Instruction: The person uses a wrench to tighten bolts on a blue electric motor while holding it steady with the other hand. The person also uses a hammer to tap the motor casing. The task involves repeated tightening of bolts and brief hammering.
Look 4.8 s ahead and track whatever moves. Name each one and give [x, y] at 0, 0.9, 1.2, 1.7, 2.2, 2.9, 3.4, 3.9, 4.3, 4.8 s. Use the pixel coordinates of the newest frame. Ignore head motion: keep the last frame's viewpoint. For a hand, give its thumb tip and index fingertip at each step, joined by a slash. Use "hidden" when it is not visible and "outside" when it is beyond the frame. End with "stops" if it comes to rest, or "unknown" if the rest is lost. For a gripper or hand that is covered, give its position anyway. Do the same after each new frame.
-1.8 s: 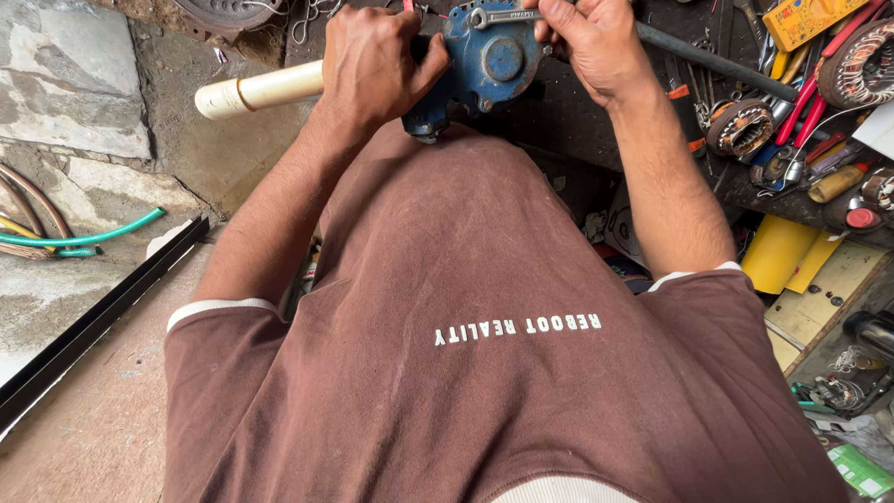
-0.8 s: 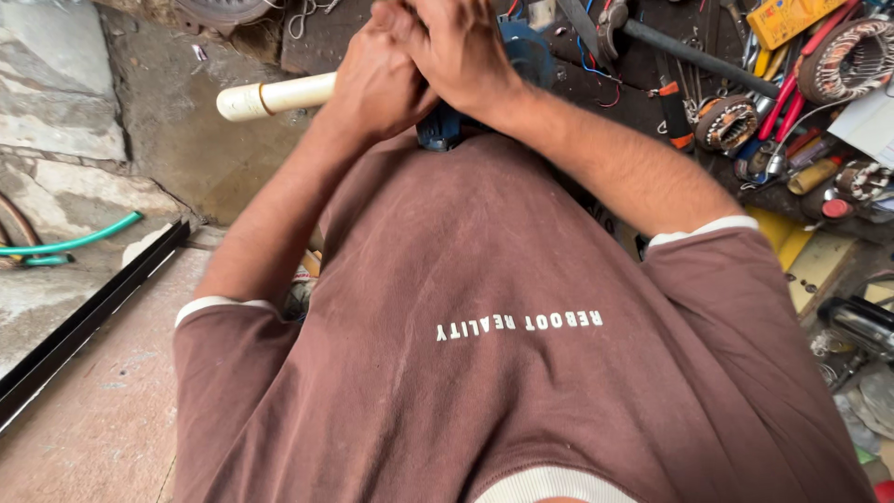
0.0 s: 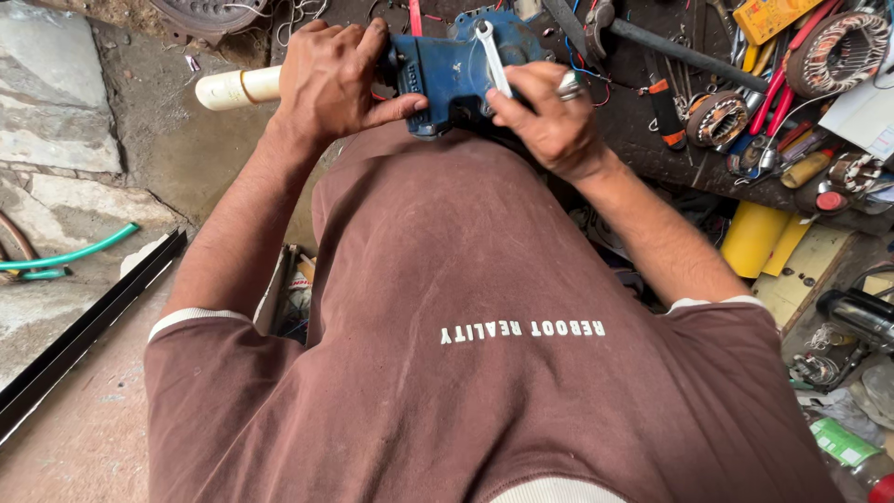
blue electric pump motor with white pipe: [454, 73] [450, 72] [474, 59] [456, 65] [443, 79] [433, 64] [431, 61] [438, 60] [445, 53] [442, 51]
small silver wrench: [496, 64] hidden hidden [512, 37] hidden hidden hidden hidden hidden hidden
left hand: [424, 106]/[373, 45] [429, 103]/[376, 32] [422, 104]/[373, 24] [423, 101]/[374, 22] [421, 103]/[372, 31] [420, 92]/[363, 32] [418, 95]/[361, 27] [420, 94]/[364, 24] [418, 93]/[363, 36] [409, 96]/[354, 33]
right hand: [488, 109]/[488, 89] outside [404, 79]/[399, 56] [539, 73]/[536, 59] unknown

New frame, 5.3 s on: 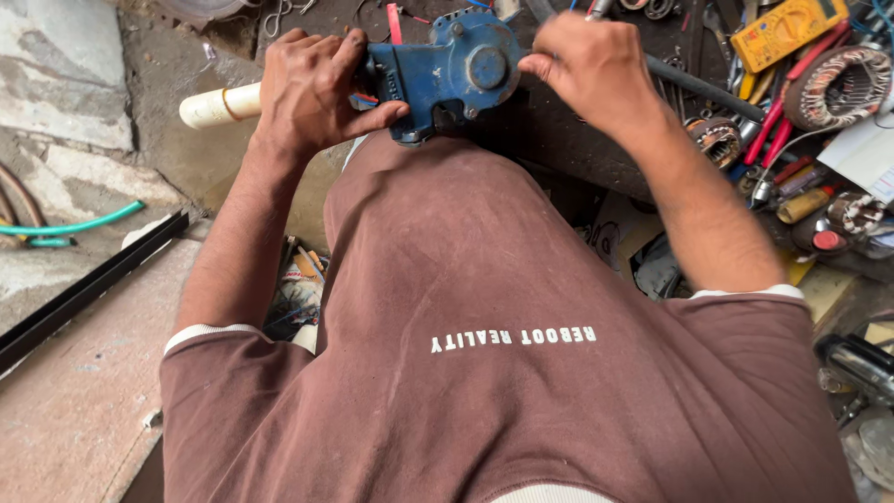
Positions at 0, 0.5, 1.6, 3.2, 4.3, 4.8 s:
small silver wrench: hidden [534, 171] [536, 108] hidden [521, 102] [505, 132]
left hand: [408, 113]/[355, 58] [412, 116]/[361, 51] [415, 118]/[371, 36] [406, 112]/[364, 41] [412, 109]/[363, 44] [412, 102]/[372, 34]
right hand: [540, 55]/[559, 49] [552, 151]/[538, 149] [537, 131]/[533, 118] [501, 30]/[501, 30] [547, 110]/[546, 96] [520, 150]/[516, 160]

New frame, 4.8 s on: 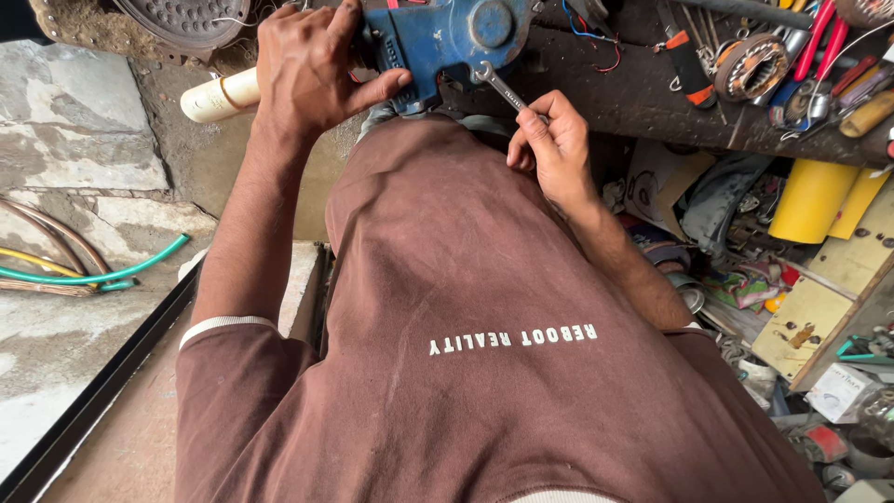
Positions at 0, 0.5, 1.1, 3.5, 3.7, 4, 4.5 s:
blue electric pump motor with white pipe: [441, 39] [439, 39] [436, 34] [475, 32] [477, 30] [474, 29] [466, 40]
small silver wrench: [508, 95] [503, 100] [497, 92] [570, 23] stops
left hand: [404, 83]/[353, 22] [397, 78]/[358, 8] [391, 70]/[353, 3] unknown
right hand: [527, 111]/[526, 123] [518, 117]/[513, 128] [514, 112]/[504, 122] [501, 32]/outside [501, 32]/outside [492, 39]/outside [485, 51]/outside

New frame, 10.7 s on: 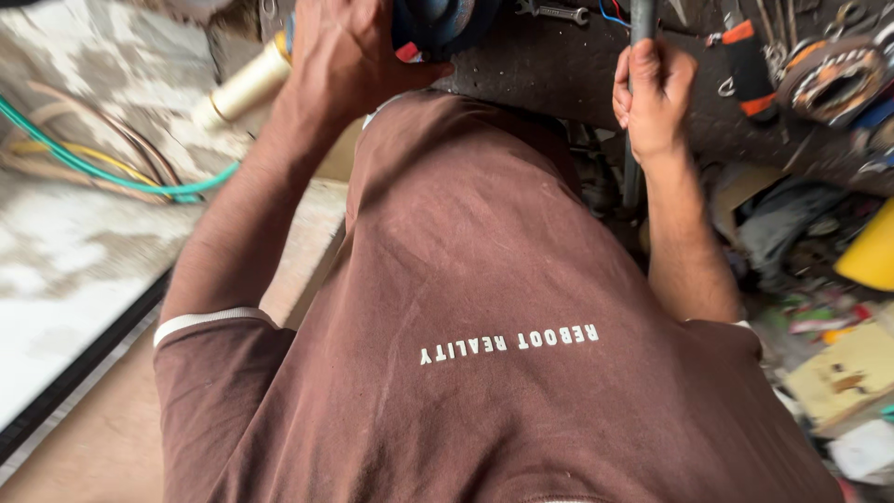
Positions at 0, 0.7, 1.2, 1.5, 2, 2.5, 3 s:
blue electric pump motor with white pipe: [426, 21] outside outside outside outside outside outside
claw hammer with grey handle: [644, 28] [617, 66] [616, 64] [586, 34] [581, 63] [573, 43] [612, 57]
left hand: [439, 67]/outside [481, 38]/outside [483, 43]/outside [472, 49]/outside [466, 61]/outside [471, 50]/outside [470, 45]/outside
right hand: [645, 42]/[624, 82] [676, 46]/[601, 61] [675, 14]/[591, 47] [621, 33]/[551, 65] [606, 69]/[545, 89] [609, 48]/[536, 72] [635, 71]/[566, 76]

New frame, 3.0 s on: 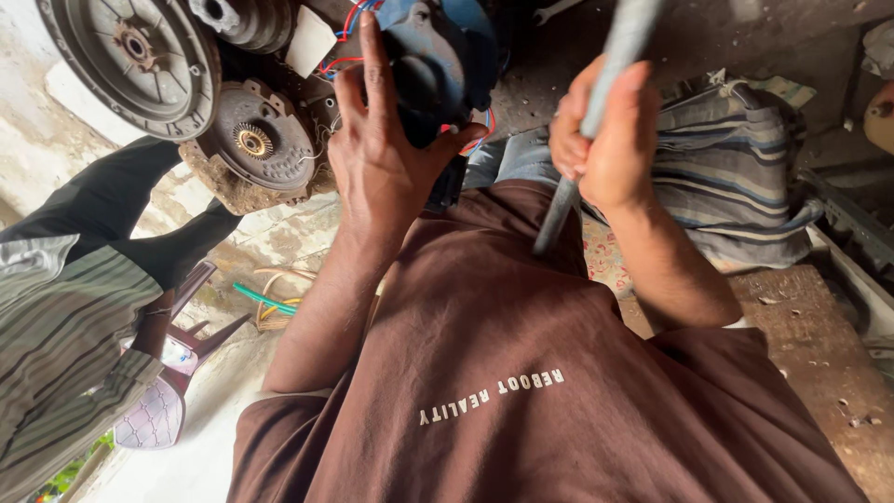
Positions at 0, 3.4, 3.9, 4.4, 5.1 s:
blue electric pump motor with white pipe: [436, 67] hidden hidden [527, 66] [496, 55]
claw hammer with grey handle: [610, 77] hidden hidden outside outside

